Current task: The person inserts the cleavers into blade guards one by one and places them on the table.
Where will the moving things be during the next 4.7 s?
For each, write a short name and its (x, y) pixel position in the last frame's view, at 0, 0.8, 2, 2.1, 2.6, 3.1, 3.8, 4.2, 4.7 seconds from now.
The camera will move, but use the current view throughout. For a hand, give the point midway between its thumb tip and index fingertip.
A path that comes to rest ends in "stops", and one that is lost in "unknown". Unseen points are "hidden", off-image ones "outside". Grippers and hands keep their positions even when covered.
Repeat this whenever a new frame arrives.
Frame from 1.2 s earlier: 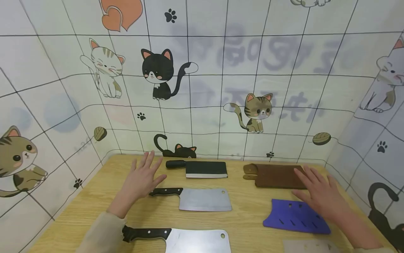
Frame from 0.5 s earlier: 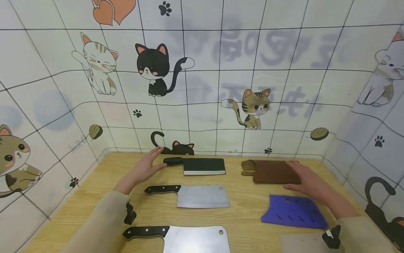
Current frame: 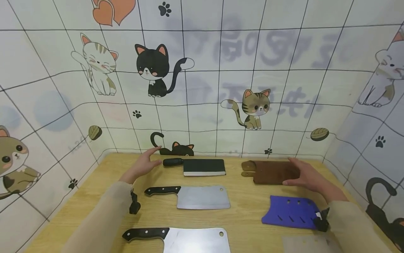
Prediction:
black-bladed cleaver: (195, 167) (195, 167) (195, 167) (195, 167) (193, 166) (195, 165) (203, 164) stops
brown leather blade sheath: (275, 172) (274, 173) (272, 172) (272, 172) (269, 173) (265, 173) (263, 172) (260, 170) (256, 170)
left hand: (163, 154) (173, 158) (177, 163) (177, 163) (175, 161) (176, 159) (185, 158) stops
right hand: (288, 171) (280, 175) (276, 175) (275, 175) (273, 175) (269, 175) (267, 174) (263, 173) (259, 171)

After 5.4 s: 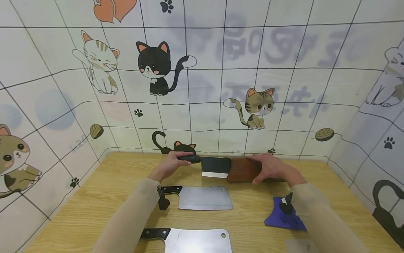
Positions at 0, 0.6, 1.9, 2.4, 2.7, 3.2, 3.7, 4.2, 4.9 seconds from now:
black-bladed cleaver: (211, 164) (214, 163) (215, 159) (212, 157) (211, 156) (210, 160) (209, 162) stops
brown leather blade sheath: (251, 169) (245, 168) (242, 165) (237, 164) (236, 164) (233, 167) (233, 169) (237, 170) (237, 170)
left hand: (195, 159) (199, 158) (207, 157) (209, 156) (209, 157) (208, 160) (208, 163) (189, 161) (164, 177)
right hand: (253, 171) (247, 169) (245, 165) (238, 164) (237, 164) (235, 168) (234, 169) (254, 169) (283, 186)

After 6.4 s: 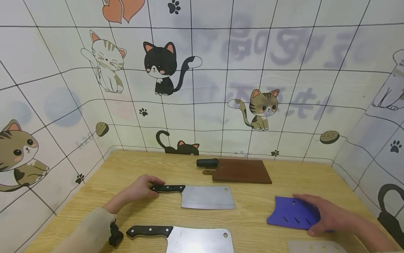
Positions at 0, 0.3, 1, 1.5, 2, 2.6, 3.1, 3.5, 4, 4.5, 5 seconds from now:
smaller steel cleaver with black handle: (194, 195) (194, 195) (192, 194) (193, 190) (198, 182) (202, 180) (203, 179) (203, 176) (204, 176) (204, 183) (201, 190)
blue plastic blade guard: (300, 214) (302, 214) (297, 213) (293, 206) (279, 202) (272, 202) (268, 201) (268, 193) (270, 189) (270, 190) (271, 196)
left hand: (164, 191) (163, 190) (165, 188) (167, 183) (170, 180) (174, 178) (175, 179) (175, 179) (177, 178) (177, 181) (175, 184)
right hand: (302, 213) (303, 215) (300, 212) (296, 206) (280, 202) (269, 205) (269, 202) (269, 194) (271, 190) (272, 191) (269, 197)

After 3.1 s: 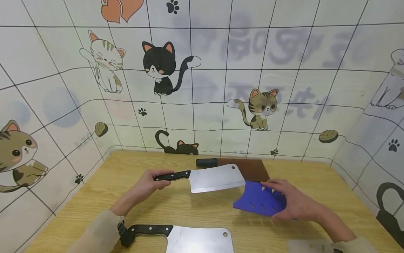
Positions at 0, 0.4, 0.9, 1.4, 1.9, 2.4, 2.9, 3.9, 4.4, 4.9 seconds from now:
smaller steel cleaver with black handle: (202, 179) (203, 176) (203, 175) (203, 183) (201, 190) (201, 194) (202, 195) (211, 189) (221, 188) (222, 188)
blue plastic blade guard: (266, 200) (265, 193) (266, 189) (266, 189) (265, 196) (265, 200) (265, 204) (265, 196) (258, 194) (260, 195)
left hand: (174, 179) (175, 179) (176, 178) (176, 181) (175, 183) (176, 185) (179, 185) (188, 181) (197, 182) (198, 181)
right hand: (268, 202) (268, 194) (270, 189) (271, 190) (268, 196) (269, 202) (269, 203) (270, 196) (262, 194) (264, 195)

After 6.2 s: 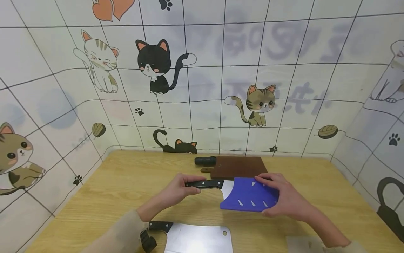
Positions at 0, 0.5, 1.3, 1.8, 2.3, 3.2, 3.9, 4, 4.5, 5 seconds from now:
blue plastic blade guard: (254, 195) (252, 199) (249, 198) stops
large steel cleaver with black handle: (182, 235) (182, 235) (182, 235) (182, 235) (182, 235) (183, 235) (183, 234) (183, 233) (183, 229) (188, 207)
translucent white blade guard: (307, 245) (307, 245) (307, 245) (307, 245) (307, 245) (307, 245) (310, 248) (310, 248) (305, 242) (293, 227)
left hand: (206, 186) (207, 189) (200, 188) (199, 190) (188, 189) (163, 218) (159, 227) (159, 227) (159, 221) (162, 204)

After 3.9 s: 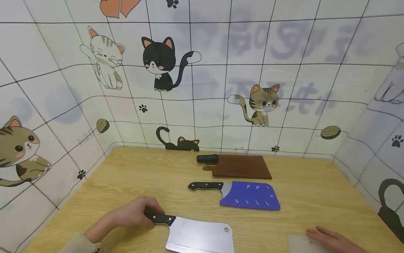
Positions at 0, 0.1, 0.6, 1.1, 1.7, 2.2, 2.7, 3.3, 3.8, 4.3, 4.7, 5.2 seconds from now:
large steel cleaver with black handle: (185, 230) (185, 229) (186, 225) (191, 203) (196, 189) (198, 187) (199, 187) (200, 186) (201, 185) (199, 194) (198, 196) (197, 205)
translucent white blade guard: (311, 245) (311, 245) (307, 238) (296, 222) (268, 210) (266, 208) (268, 207) (265, 201) (265, 199) (266, 201) (266, 203) (264, 212)
left hand: (162, 222) (162, 222) (162, 216) (164, 200) (170, 189) (171, 187) (173, 187) (174, 188) (175, 187) (173, 192) (171, 193) (172, 197)
right hand: (314, 246) (315, 246) (308, 237) (296, 221) (270, 210) (268, 208) (270, 207) (267, 203) (270, 199) (271, 201) (271, 202) (271, 212)

